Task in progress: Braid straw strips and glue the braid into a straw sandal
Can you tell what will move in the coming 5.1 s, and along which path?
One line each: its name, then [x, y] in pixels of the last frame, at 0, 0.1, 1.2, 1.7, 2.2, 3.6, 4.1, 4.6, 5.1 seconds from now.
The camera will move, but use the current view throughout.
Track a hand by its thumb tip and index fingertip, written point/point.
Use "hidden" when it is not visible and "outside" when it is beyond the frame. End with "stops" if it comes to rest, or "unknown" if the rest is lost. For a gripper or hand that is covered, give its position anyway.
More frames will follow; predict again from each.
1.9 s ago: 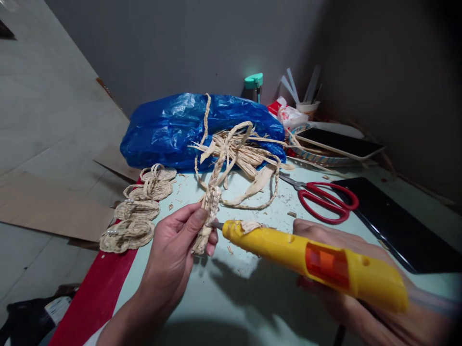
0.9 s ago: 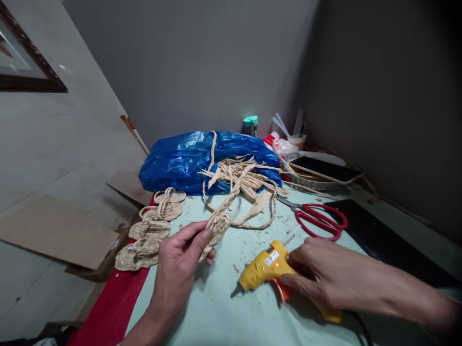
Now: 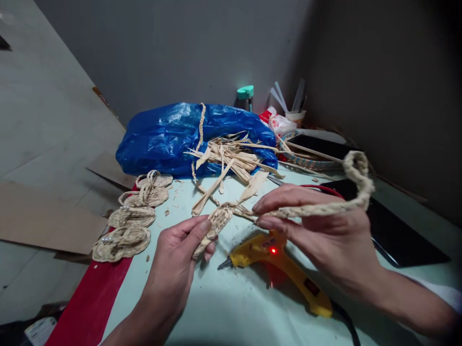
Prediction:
braided straw sandal sole with trailing braid: [213, 230] [212, 231] [219, 230] [222, 237] [223, 241] [247, 235] [242, 243] [233, 227] [221, 216]
left hand: [219, 220]/[219, 224] [219, 218]/[218, 226] [221, 222]/[224, 223] [225, 226]/[226, 222] [229, 230]/[228, 223] [237, 232]/[216, 208] [241, 247]/[225, 219] [231, 233]/[221, 204] [205, 211]/[206, 197]
right hand: [260, 219]/[260, 217] [256, 237]/[252, 236] [253, 260]/[235, 248] [255, 265]/[233, 244] [247, 256]/[227, 237] [255, 251]/[244, 223] [267, 266]/[251, 238] [248, 259]/[243, 199] [260, 223]/[248, 210]

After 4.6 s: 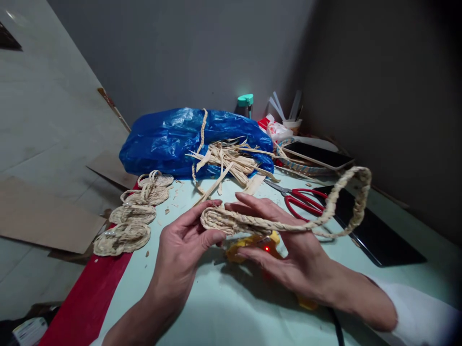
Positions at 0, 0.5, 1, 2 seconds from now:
braided straw sandal sole with trailing braid: [230, 222] [219, 214] [221, 215] [208, 207]
left hand: [228, 228]/[219, 202] [205, 208]/[206, 196] [206, 212]/[202, 201] [193, 206]/[191, 197]
right hand: [242, 252]/[239, 197] [255, 221]/[244, 209] [256, 266]/[252, 273] [276, 234]/[264, 241]

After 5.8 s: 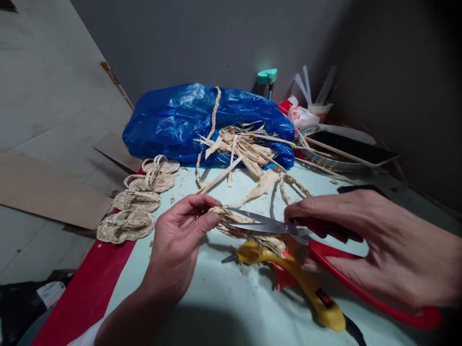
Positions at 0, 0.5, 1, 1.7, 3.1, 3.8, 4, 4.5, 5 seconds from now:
braided straw sandal sole with trailing braid: [247, 231] [252, 234] [245, 227] [220, 208] [253, 242] [251, 234] [251, 235] [262, 250] [259, 252]
red-handled scissors: hidden hidden hidden [319, 190] [331, 192] stops
left hand: [221, 212]/[215, 205] [226, 214]/[221, 207] [222, 208]/[214, 202] [203, 197]/[199, 190] [235, 222]/[244, 226] [251, 233]/[250, 221] [247, 233]/[248, 223] [249, 238]/[251, 237] [245, 232]/[242, 238]

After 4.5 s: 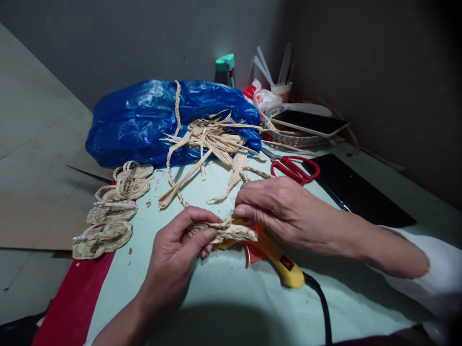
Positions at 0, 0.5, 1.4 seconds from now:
yellow hot glue gun: [261, 240] [261, 240] [254, 229]
braided straw sandal sole with trailing braid: [222, 234] [218, 236] [185, 214]
left hand: [214, 225]/[216, 224] [206, 220]/[207, 227] [175, 202]/[179, 209]
right hand: [233, 211]/[254, 224] [229, 213]/[234, 216] [270, 254]/[278, 257]

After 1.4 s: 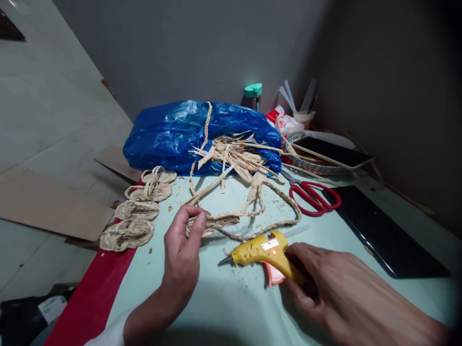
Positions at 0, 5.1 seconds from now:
braided straw sandal sole with trailing braid: [211, 225] [220, 234]

